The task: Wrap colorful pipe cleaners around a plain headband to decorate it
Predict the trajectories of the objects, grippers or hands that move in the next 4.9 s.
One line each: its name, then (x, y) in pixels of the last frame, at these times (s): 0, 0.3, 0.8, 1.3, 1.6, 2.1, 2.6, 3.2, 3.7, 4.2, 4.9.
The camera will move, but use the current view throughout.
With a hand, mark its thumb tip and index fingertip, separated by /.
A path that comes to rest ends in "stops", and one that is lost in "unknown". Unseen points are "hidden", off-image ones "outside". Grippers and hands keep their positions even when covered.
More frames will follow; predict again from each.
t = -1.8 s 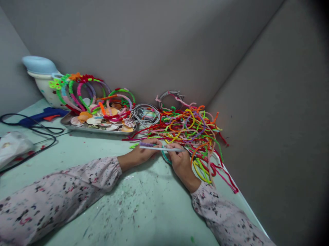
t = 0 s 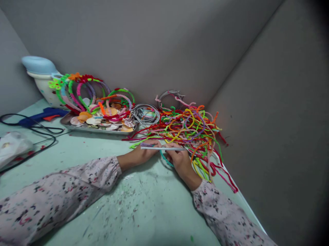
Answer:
teal pipe cleaner: (163, 156) (164, 156) (164, 155) (164, 158) (165, 158) (169, 152) (169, 150) (171, 147) (170, 144) stops

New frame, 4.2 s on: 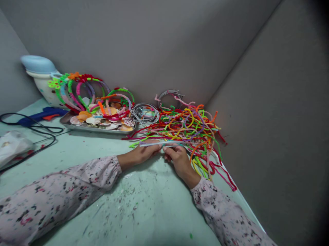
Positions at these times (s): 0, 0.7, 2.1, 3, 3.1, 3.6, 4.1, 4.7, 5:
thin headband partly wrapped in purple: (162, 144) (163, 147) (160, 141) (160, 143) (160, 143) (161, 145) (162, 148) (162, 150) (161, 151)
teal pipe cleaner: (169, 143) (167, 143) (163, 142) (162, 145) (162, 145) (162, 146) (162, 146) (163, 146) (163, 143)
left hand: (161, 145)/(155, 154) (163, 148)/(160, 156) (160, 144)/(156, 153) (160, 143)/(155, 153) (160, 144)/(156, 153) (162, 147)/(160, 154) (164, 146)/(164, 156) (163, 145)/(160, 154) (162, 143)/(158, 150)
right hand: (165, 147)/(164, 152) (166, 148)/(166, 155) (165, 147)/(167, 145) (165, 146)/(164, 145) (165, 146)/(164, 145) (166, 146)/(165, 158) (167, 146)/(162, 150) (167, 145)/(164, 148) (170, 145)/(167, 144)

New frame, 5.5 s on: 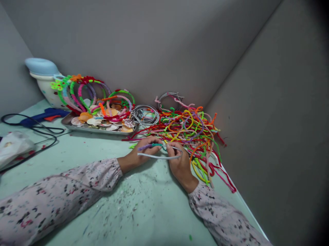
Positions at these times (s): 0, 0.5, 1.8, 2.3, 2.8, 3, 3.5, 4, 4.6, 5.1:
thin headband partly wrapped in purple: (160, 152) (160, 151) (162, 147) (165, 150) (163, 146) (163, 146) (162, 148) (161, 142) (158, 141) (158, 142)
teal pipe cleaner: (159, 145) (161, 146) (163, 154) stops
left hand: (160, 147)/(162, 146) (161, 147)/(163, 148) (162, 147)/(160, 153) (161, 145)/(158, 153) (160, 148)/(156, 154) (161, 147)/(156, 154) (158, 147)/(156, 153) (159, 144)/(153, 154) stops
right hand: (170, 146)/(166, 147) (169, 148)/(165, 148) (167, 147)/(165, 150) (168, 145)/(167, 149) (168, 147)/(166, 152) (167, 147)/(165, 151) (167, 146)/(166, 150) (166, 147)/(165, 149) (169, 148)/(165, 145) (162, 151)/(161, 147)

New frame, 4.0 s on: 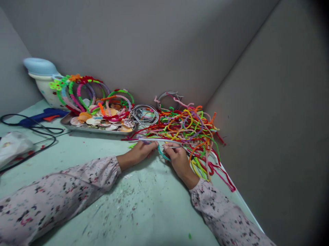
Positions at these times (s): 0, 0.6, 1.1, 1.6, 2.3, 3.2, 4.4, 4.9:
thin headband partly wrapped in purple: (160, 141) (157, 140) (157, 141) (158, 141) (159, 143) (161, 146) (163, 148) (164, 152)
teal pipe cleaner: (161, 153) (162, 152) (162, 154) (163, 154) (165, 146) stops
left hand: (158, 143)/(152, 153) (157, 141)/(152, 152) (158, 144)/(152, 151) (159, 144)/(152, 152) (159, 145)/(152, 154) (159, 146)/(155, 154) (161, 147)/(156, 154) (163, 147)/(160, 153)

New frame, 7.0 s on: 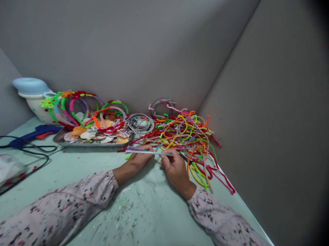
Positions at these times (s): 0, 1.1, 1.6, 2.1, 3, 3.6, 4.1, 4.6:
thin headband partly wrapped in purple: (150, 152) (155, 141) (157, 141) (158, 137) (153, 138) (158, 139) (161, 140) (162, 140)
left hand: (154, 153)/(152, 158) (156, 152)/(160, 152) (160, 158)/(161, 153) (151, 143)/(153, 150) (155, 156)/(157, 149) (153, 152)/(154, 153) (154, 153)/(153, 157) (154, 157)/(154, 155)
right hand: (163, 156)/(162, 155) (167, 150)/(166, 154) (168, 149)/(168, 152) (170, 148)/(169, 151) (168, 147)/(168, 151) (171, 148)/(171, 149) (172, 149)/(172, 152) (172, 149)/(172, 152)

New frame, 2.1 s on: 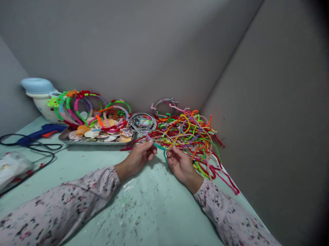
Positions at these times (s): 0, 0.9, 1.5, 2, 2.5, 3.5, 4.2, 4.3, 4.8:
thin headband partly wrapped in purple: (161, 135) (156, 137) (161, 137) (164, 139) (165, 139) (164, 139) (158, 143) (160, 149) (165, 162)
left hand: (154, 142)/(156, 149) (158, 154)/(160, 147) (156, 151)/(157, 152) (157, 152)/(156, 156) (157, 155)/(157, 154) (160, 151)/(159, 155) (160, 149)/(158, 160) (161, 151)/(158, 163) (163, 157)/(160, 164)
right hand: (173, 147)/(171, 150) (171, 146)/(171, 150) (174, 147)/(174, 148) (175, 147)/(175, 150) (175, 148)/(175, 151) (173, 149)/(172, 152) (165, 154)/(163, 154) (164, 154)/(163, 157) (166, 155)/(166, 159)

